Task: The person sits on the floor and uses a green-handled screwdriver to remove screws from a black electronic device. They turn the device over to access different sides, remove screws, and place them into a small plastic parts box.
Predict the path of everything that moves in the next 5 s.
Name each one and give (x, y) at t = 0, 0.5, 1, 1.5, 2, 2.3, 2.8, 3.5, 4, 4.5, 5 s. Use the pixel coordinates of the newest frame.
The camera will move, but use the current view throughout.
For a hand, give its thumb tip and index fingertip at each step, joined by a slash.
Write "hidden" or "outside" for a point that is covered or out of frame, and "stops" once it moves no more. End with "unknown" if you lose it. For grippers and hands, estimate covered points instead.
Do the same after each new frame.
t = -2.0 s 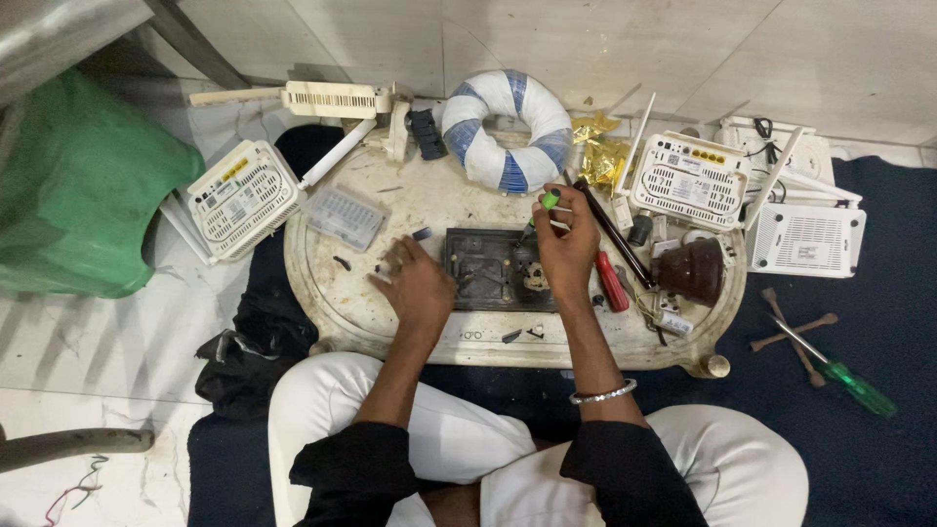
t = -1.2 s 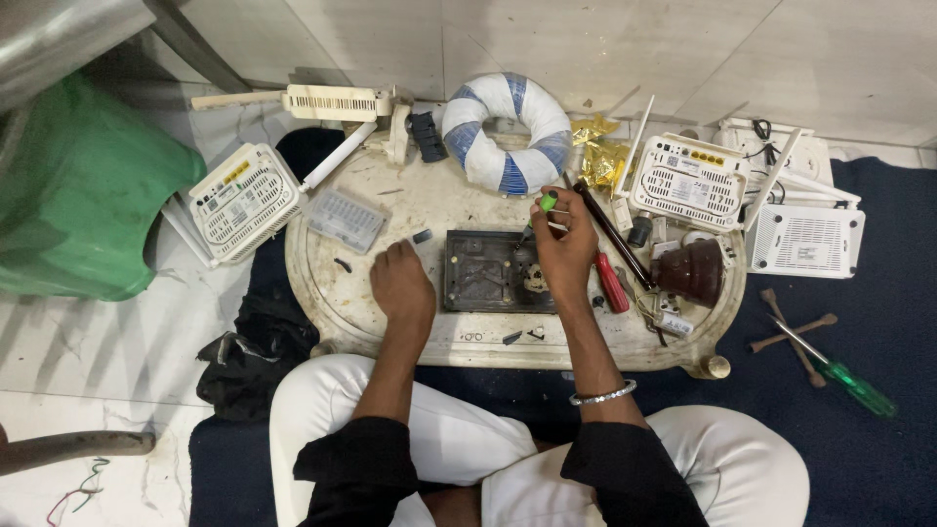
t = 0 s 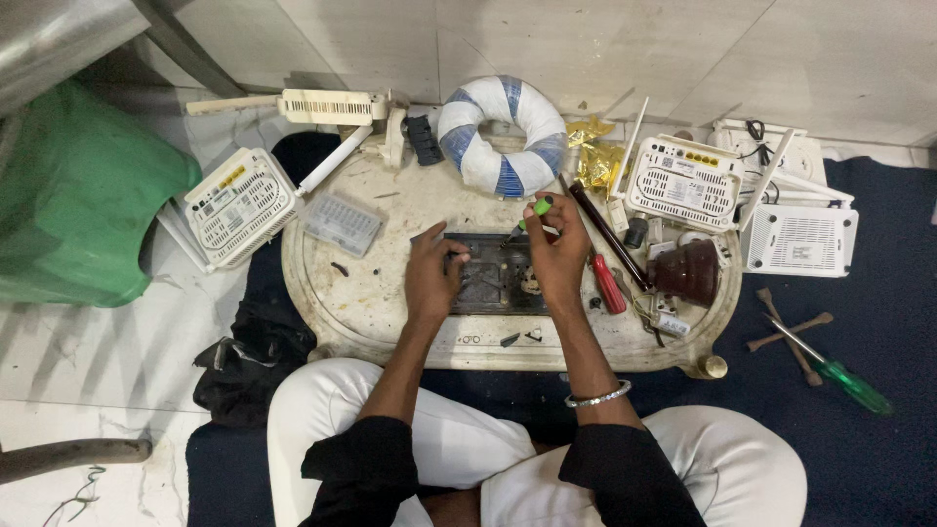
black electronic device: (502, 275) (511, 286) (512, 286) (511, 287) (511, 287) (512, 286) (507, 285) (513, 283) (517, 273) (496, 236) (469, 190)
small light-green screwdriver: (533, 217) (529, 218) (527, 216) (528, 216) (528, 215) (528, 215) (514, 226) (556, 234) (586, 237) (614, 230) (649, 230)
left hand: (465, 256)/(461, 252) (467, 258)/(465, 251) (467, 260)/(469, 254) (469, 261)/(467, 255) (467, 259)/(467, 255) (466, 257)/(466, 254) (448, 258)/(445, 255) (485, 352)/(485, 255) (477, 329)/(461, 217) (468, 284)/(439, 218) (447, 256)/(456, 210)
right hand: (528, 211)/(537, 198) (522, 215)/(533, 200) (521, 214)/(530, 198) (520, 214)/(529, 198) (521, 213)/(531, 198) (520, 212)/(530, 197) (501, 227)/(515, 208) (546, 235)/(560, 223) (577, 236)/(589, 218) (614, 224)/(632, 217) (643, 223)/(655, 207)

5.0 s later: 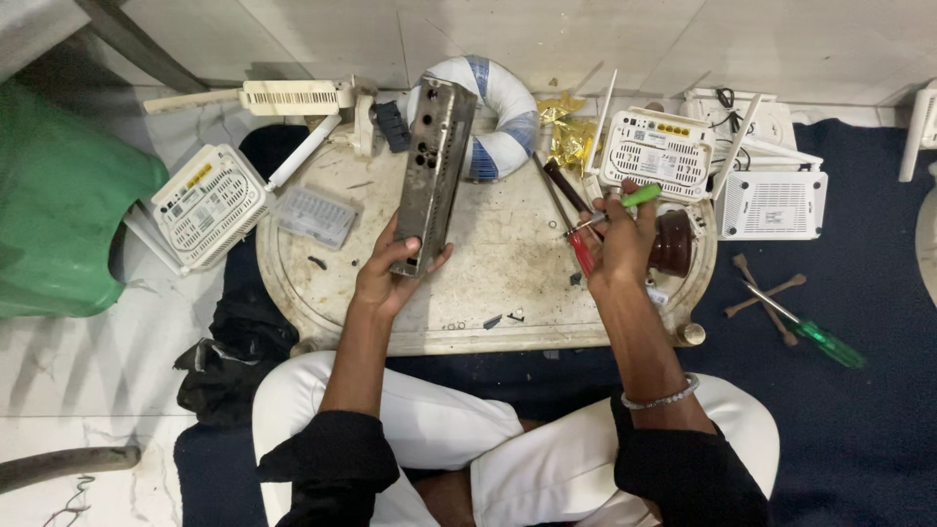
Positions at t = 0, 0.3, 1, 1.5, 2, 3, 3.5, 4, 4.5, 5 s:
black electronic device: (433, 176) (429, 175) (447, 182) (497, 226) (480, 276) (487, 263) stops
small light-green screwdriver: (618, 206) (613, 202) (580, 197) (591, 195) (551, 244) (539, 268) (537, 252) (531, 260) stops
clear plastic parts box: (316, 217) (316, 217) (316, 217) (316, 217) (316, 217) (316, 217) (316, 217) (316, 217) (316, 217) (327, 259)
left hand: (417, 245)/(425, 198) (412, 247)/(424, 195) (444, 262)/(421, 188) (474, 298)/(455, 219) (451, 261)/(438, 252) (439, 254)/(425, 237) (457, 259)/(436, 227) (459, 259)/(408, 223) (419, 245)/(364, 236) (432, 266)/(370, 250)
right hand: (611, 200)/(622, 184) (598, 200)/(600, 180) (561, 200)/(557, 180) (573, 187)/(568, 207) (536, 253)/(563, 268) (522, 277)/(557, 294) (521, 265)/(553, 257) (516, 281)/(539, 253) stops

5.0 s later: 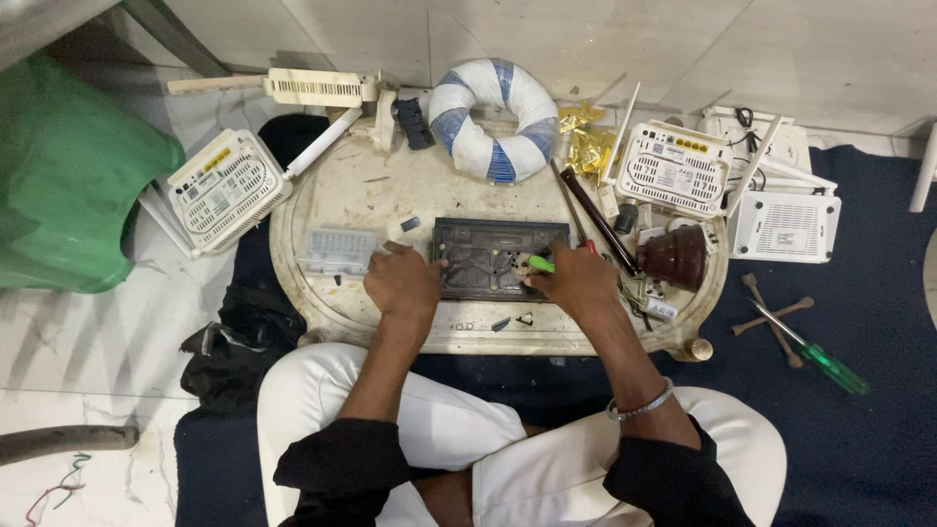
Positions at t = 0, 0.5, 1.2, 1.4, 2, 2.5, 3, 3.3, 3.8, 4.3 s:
small light-green screwdriver: (545, 265) (545, 265) (544, 265) (545, 264) (539, 265) (543, 260) (561, 219) (562, 234) (540, 232) (535, 233)
clear plastic parts box: (341, 252) (341, 245) (361, 227) stops
left hand: (445, 264)/(383, 245) (459, 261)/(399, 232) (462, 250)/(424, 217) (467, 247)/(441, 213) (454, 210)/(446, 194) (459, 200)/(455, 197) (465, 244)/(464, 237) (464, 247)/(459, 239) (457, 243)/(458, 235) (464, 252)/(462, 242)
right hand: (525, 286)/(555, 261) (527, 284)/(556, 257) (527, 284)/(556, 260) (528, 288)/(553, 262) (522, 281)/(545, 264) (529, 275)/(553, 263) (557, 210)/(536, 247) (563, 215)/(544, 237) (541, 226)/(534, 228) (534, 229)/(528, 229)

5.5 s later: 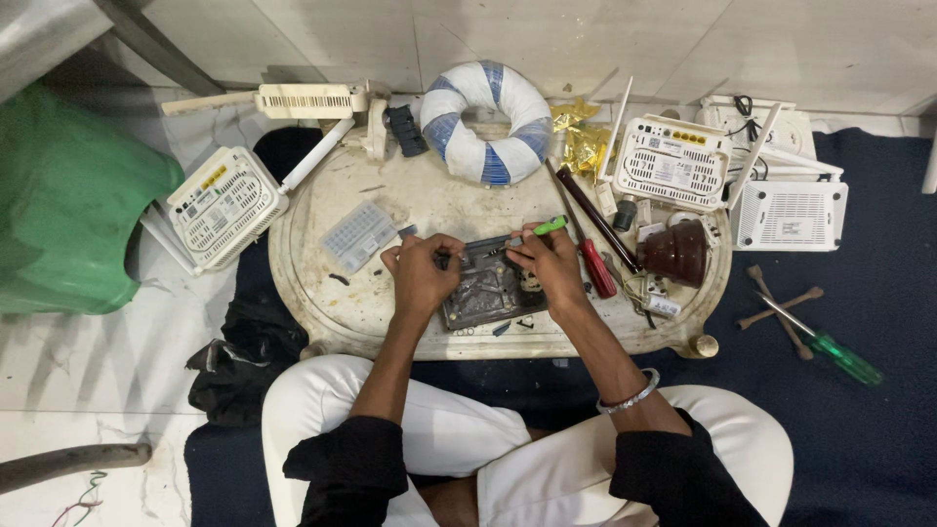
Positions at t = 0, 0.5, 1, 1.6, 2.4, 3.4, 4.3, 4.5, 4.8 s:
small light-green screwdriver: (530, 234) (534, 230) (561, 224) (554, 225) (547, 226) (534, 225) (488, 234) stops
left hand: (458, 260)/(461, 249) (489, 280)/(482, 267) (477, 258)/(485, 259) (453, 244)/(452, 237) (453, 252)/(452, 248) (455, 256)/(459, 258) stops
right hand: (528, 232)/(525, 229) (530, 229)/(526, 228) (555, 220)/(552, 218) (551, 219)/(546, 221) (544, 219)/(539, 221) (525, 226)/(523, 218) (480, 241)/(486, 210) (477, 242)/(495, 197) (474, 239)/(492, 208)

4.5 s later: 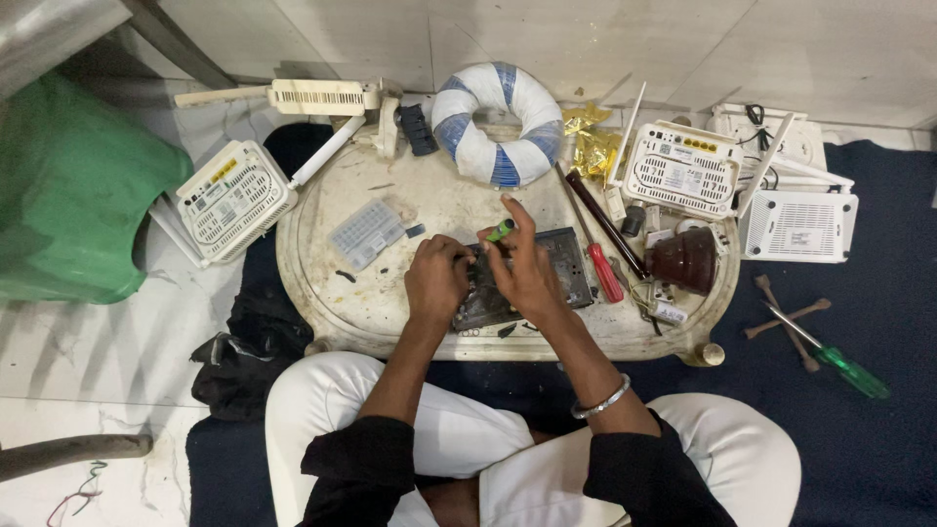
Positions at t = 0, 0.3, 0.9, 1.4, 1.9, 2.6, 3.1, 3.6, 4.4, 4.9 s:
small light-green screwdriver: (496, 234) (496, 236) (485, 232) (484, 234) (478, 243) (471, 238) (471, 235) (487, 239) stops
right hand: (489, 244)/(508, 199) (486, 241)/(504, 211) (486, 234)/(487, 211) (486, 236)/(492, 216) (471, 250)/(479, 240) (476, 246)/(471, 228) (472, 243)/(472, 229) (488, 236)/(495, 225) (466, 252)/(467, 242) (478, 240)/(482, 220)

